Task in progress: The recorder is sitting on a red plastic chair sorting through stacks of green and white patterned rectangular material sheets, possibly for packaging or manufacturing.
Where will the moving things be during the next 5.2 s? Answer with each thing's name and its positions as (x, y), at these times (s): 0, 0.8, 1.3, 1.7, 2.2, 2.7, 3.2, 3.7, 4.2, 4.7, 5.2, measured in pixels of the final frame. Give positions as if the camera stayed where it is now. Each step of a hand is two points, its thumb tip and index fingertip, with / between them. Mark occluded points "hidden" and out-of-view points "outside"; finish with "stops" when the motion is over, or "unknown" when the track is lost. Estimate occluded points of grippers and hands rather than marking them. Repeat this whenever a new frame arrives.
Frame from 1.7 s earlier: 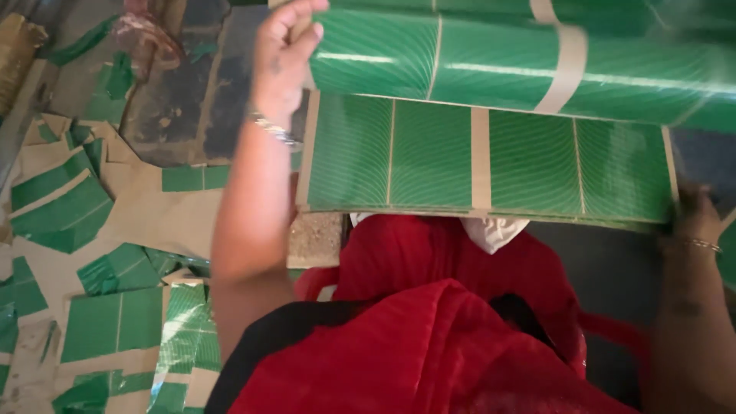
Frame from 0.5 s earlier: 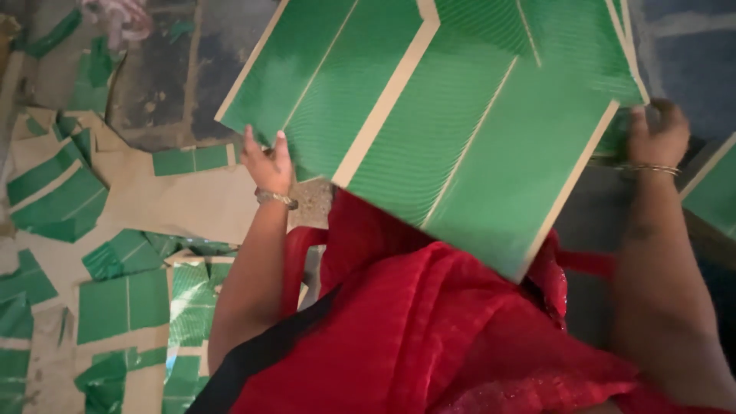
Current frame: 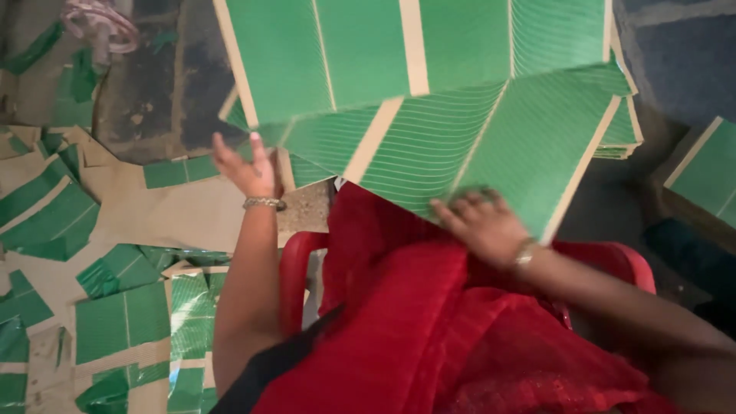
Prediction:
stack of green leaf-patterned sheets: (449, 121) (448, 99) (443, 68) (441, 84) (429, 68) (437, 87) (436, 88) (435, 96) (436, 94) (442, 92) (448, 100)
left hand: (257, 138)/(219, 133) (254, 138)/(226, 134) (279, 140)/(262, 136) (278, 142)/(267, 135) (257, 141)/(237, 137) (267, 152)/(258, 140) (249, 148)/(249, 148) (266, 147)/(251, 144) (263, 146)/(255, 137) (252, 140)/(259, 136) (265, 144)/(264, 140)
right hand: (465, 234)/(433, 200) (566, 148)/(548, 113) (564, 112)/(551, 79) (550, 109)/(547, 97) (542, 123)/(536, 103) (553, 119)/(546, 78) (531, 110)/(528, 104) (519, 178)/(534, 140) (546, 178)/(552, 126) (667, 100)/(671, 113) (648, 133)/(650, 140)

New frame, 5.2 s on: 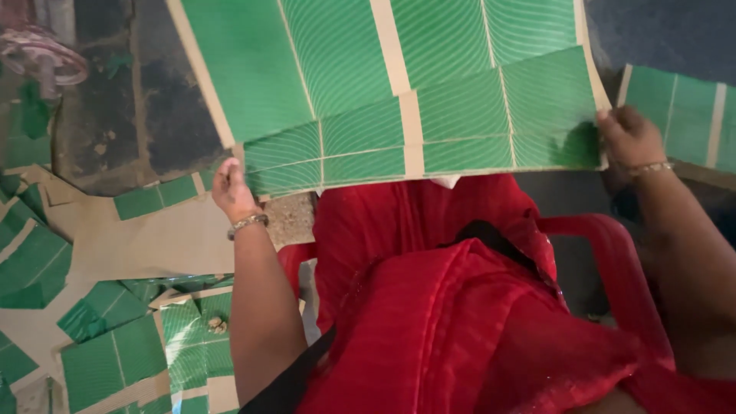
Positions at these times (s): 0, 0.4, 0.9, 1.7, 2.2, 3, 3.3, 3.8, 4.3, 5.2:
stack of green leaf-patterned sheets: (412, 98) (423, 90) (420, 114) (419, 85) (415, 80) (422, 92) (420, 82) (419, 103) (404, 88) (414, 94)
left hand: (231, 163)/(230, 158) (245, 163)/(233, 157) (237, 167)/(236, 165) (268, 156)/(244, 147) (238, 167)/(238, 157) (231, 162)/(229, 155) (253, 160)/(240, 152) (247, 160)/(237, 148) (237, 168)/(225, 157) (230, 166)/(226, 158)
right hand: (607, 110)/(610, 116) (620, 90)/(624, 102) (547, 192)/(578, 149) (534, 137)/(560, 97) (649, 94)/(624, 102) (675, 112)/(632, 124) (617, 102)/(625, 93) (500, 139)/(531, 113) (474, 173)/(505, 131) (477, 170)/(498, 118)

